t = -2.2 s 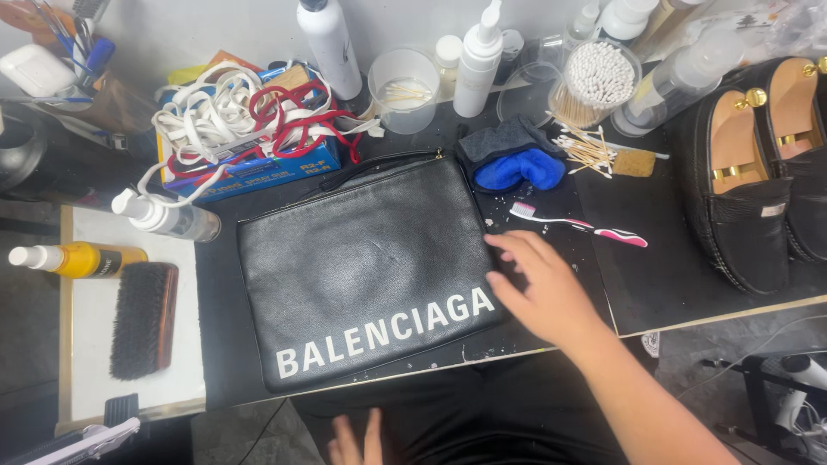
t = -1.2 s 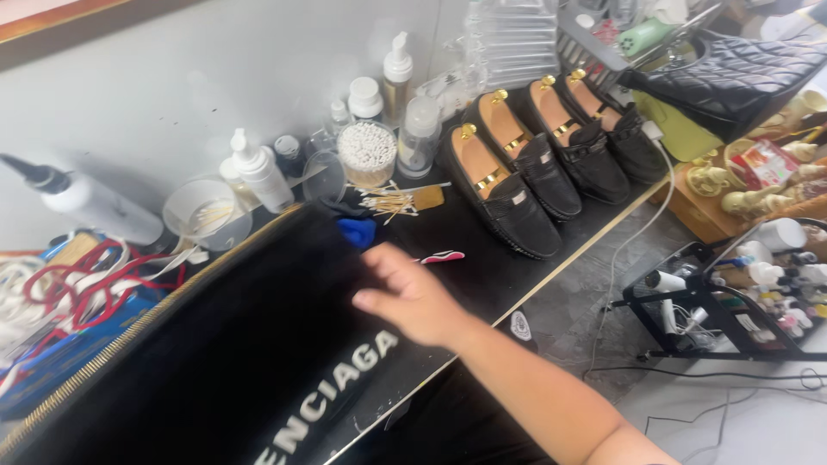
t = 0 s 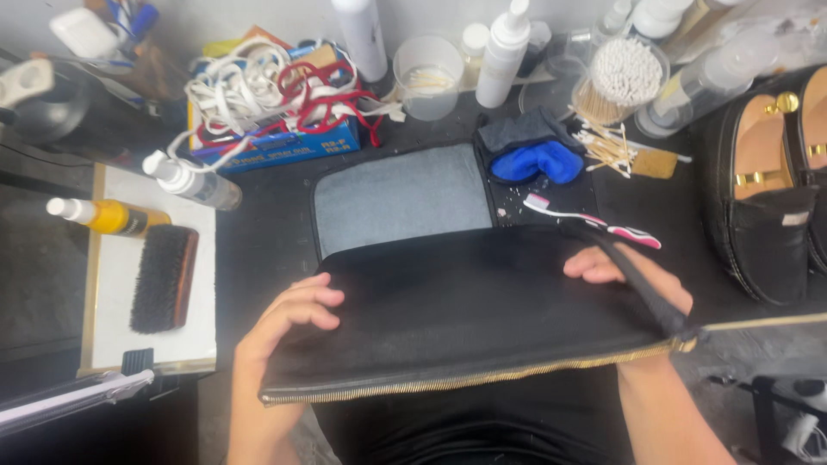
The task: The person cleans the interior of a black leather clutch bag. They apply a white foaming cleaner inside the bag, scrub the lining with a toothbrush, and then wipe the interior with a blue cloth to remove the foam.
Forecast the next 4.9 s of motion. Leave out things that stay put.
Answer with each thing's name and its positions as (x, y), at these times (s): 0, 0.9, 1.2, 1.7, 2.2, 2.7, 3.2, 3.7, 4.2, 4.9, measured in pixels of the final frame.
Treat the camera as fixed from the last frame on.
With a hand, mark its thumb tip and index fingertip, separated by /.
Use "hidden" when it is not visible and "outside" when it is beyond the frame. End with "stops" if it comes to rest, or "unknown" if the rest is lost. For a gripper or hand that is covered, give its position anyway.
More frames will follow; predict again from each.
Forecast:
black leather clutch bag: (465, 310) (442, 222) (459, 221) (455, 257) (465, 279) (471, 292) (476, 290) (413, 308) (366, 296) (388, 282)
left hand: (324, 346)/(327, 322) (411, 230)/(414, 217) (453, 279)/(415, 263) (452, 349)/(407, 326) (465, 397)/(409, 360) (469, 381)/(482, 241) (353, 318)/(352, 305) (292, 341)/(298, 307) (341, 291)/(339, 258) (330, 269)/(307, 246)
right hand: (604, 297)/(592, 269) (604, 219)/(594, 185) (821, 74)/outside unknown

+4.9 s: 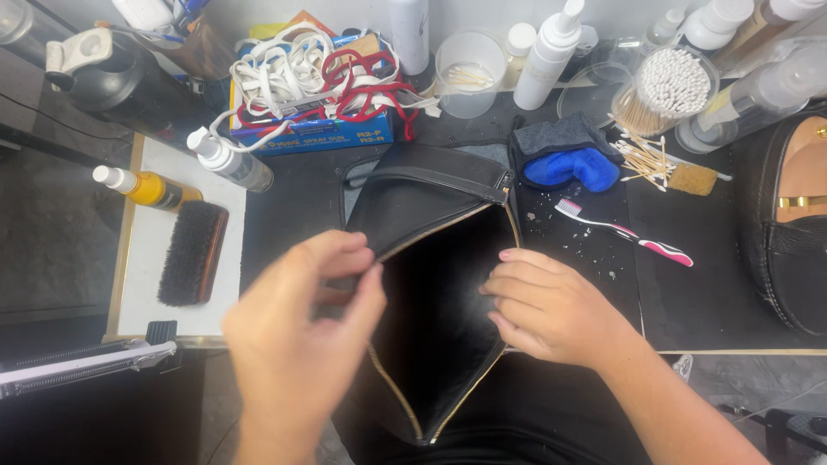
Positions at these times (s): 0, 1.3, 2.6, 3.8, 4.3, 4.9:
black leather clutch bag: (426, 284) (417, 278) (375, 262) (393, 264) (389, 277) (391, 278)
tall white pump bottle: (548, 58) (548, 58) (548, 58) (548, 58) (556, 40) (487, 237)
left hand: (371, 266)/(353, 242) (291, 356)/(283, 315) (419, 344)/(367, 291) (387, 278)/(381, 265) (376, 282)/(366, 271) (341, 270)/(324, 253)
right hand: (493, 317)/(490, 299) (391, 346)/(366, 303) (413, 279)/(392, 233) (529, 181)/(542, 165) (534, 49)/(590, 7) (471, 265)/(428, 183)

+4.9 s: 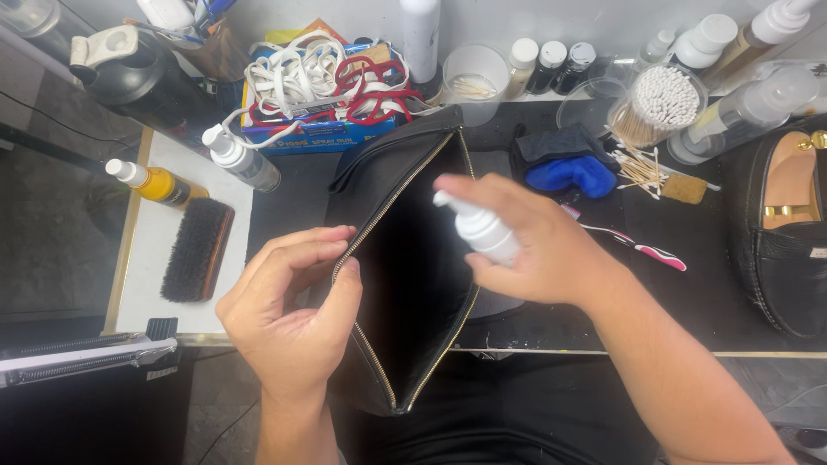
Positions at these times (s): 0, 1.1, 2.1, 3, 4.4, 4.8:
black leather clutch bag: (401, 265) (403, 266) (318, 304) (258, 344) (410, 254) (406, 256)
tall white pump bottle: (488, 235) (558, 71) stops
small clear foam pump bottle: (244, 160) (244, 160) (244, 160) (234, 145) (488, 200) (480, 191)
left hand: (354, 256)/(339, 238) (339, 270)/(325, 263) (214, 307)/(195, 295) (160, 400)/(133, 396) (378, 263)/(366, 250) (364, 261)/(348, 246)
right hand: (474, 258)/(437, 178) (537, 87)/(580, 31) (428, 144)/(423, 116) (239, 175)/(241, 118) (476, 227)/(454, 185) (469, 218)/(434, 175)

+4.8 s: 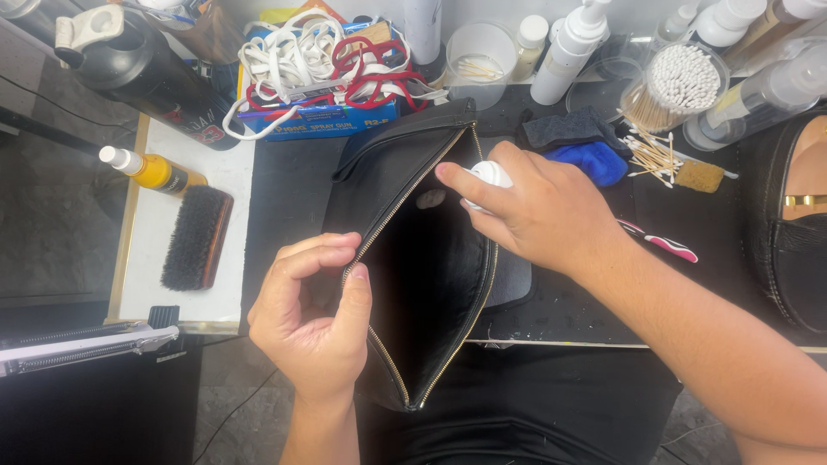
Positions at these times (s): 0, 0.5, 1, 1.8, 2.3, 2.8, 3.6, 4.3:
small clear foam pump bottle: (488, 186) (484, 217) (458, 223) (478, 266) (484, 270) (447, 269) (462, 326) (483, 319)
left hand: (362, 264)/(343, 249) (349, 260)/(328, 248) (350, 258)/(331, 246) (341, 260)/(325, 250) (349, 259)/(330, 247) (345, 260)/(327, 246) (358, 264)/(339, 247) (372, 264)/(359, 251)
right hand: (475, 213)/(437, 168) (469, 245)/(435, 200) (445, 248)/(405, 211) (467, 295)/(425, 258) (477, 298)/(427, 265) (440, 300)/(390, 267) (449, 362)/(407, 324) (469, 355)/(432, 309)

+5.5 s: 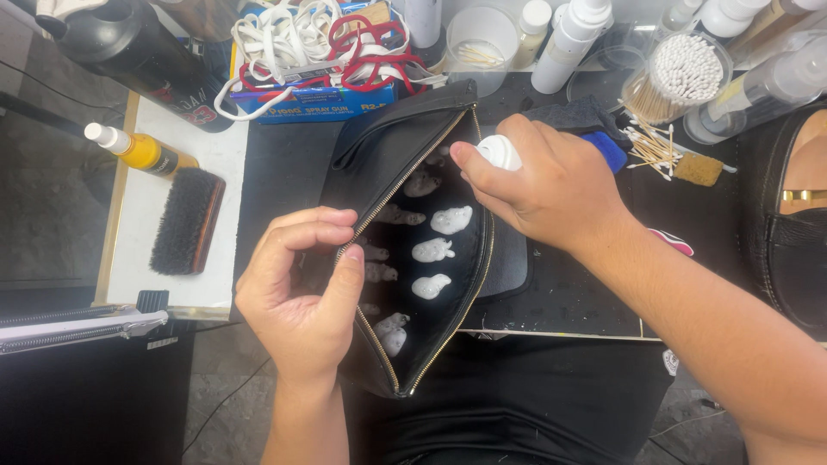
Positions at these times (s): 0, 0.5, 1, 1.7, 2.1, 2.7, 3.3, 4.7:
black leather clutch bag: (403, 239) (402, 237) (405, 234) (382, 240) (392, 245) (418, 251) (425, 237) (433, 240)
small clear foam pump bottle: (499, 158) (479, 162) (560, 185) (520, 73) (527, 79) stops
pink and white toothbrush: (665, 239) (665, 239) (665, 239) (665, 239) (665, 239) (665, 239) (619, 215) (543, 272)
left hand: (358, 243)/(344, 229) (353, 240)/(337, 231) (349, 240)/(332, 224) (300, 232)/(272, 229) (346, 260)/(361, 235) (463, 301)/(463, 288) (443, 260)/(455, 247) (459, 233)/(474, 220)
right hand: (473, 179)/(448, 149) (456, 176)/(428, 161) (525, 206)/(568, 152) (497, 97)/(559, 14) (547, 202)/(535, 226) (604, 391)/(592, 370) (615, 235)/(614, 218) (527, 280)/(526, 272)

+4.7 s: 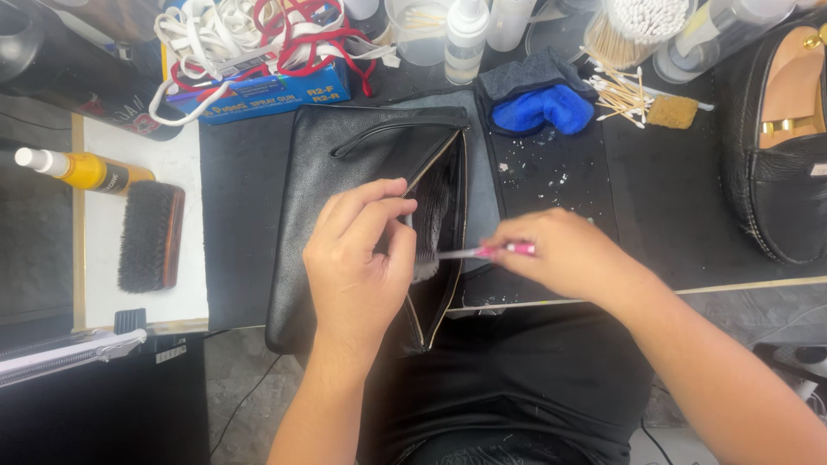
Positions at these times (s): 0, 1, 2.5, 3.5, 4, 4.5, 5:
black leather clutch bag: (368, 230) (364, 217) (348, 246) (346, 251) (362, 253) (360, 258) (349, 254)
pink and white toothbrush: (478, 253) (478, 224) (477, 274) (503, 195) (476, 173) (450, 168) hidden
left hand: (397, 219)/(408, 203) (399, 234)/(408, 227) (396, 239)/(384, 217) (397, 241)/(390, 232) (393, 229)/(386, 225) (380, 229)/(373, 226) (369, 225)/(366, 226)
right hand: (486, 256)/(485, 247) (501, 244)/(507, 240) (497, 281)/(492, 262) (513, 202)/(517, 190) (499, 186)/(483, 162) (460, 173)/(454, 162) (441, 200)/(432, 182)

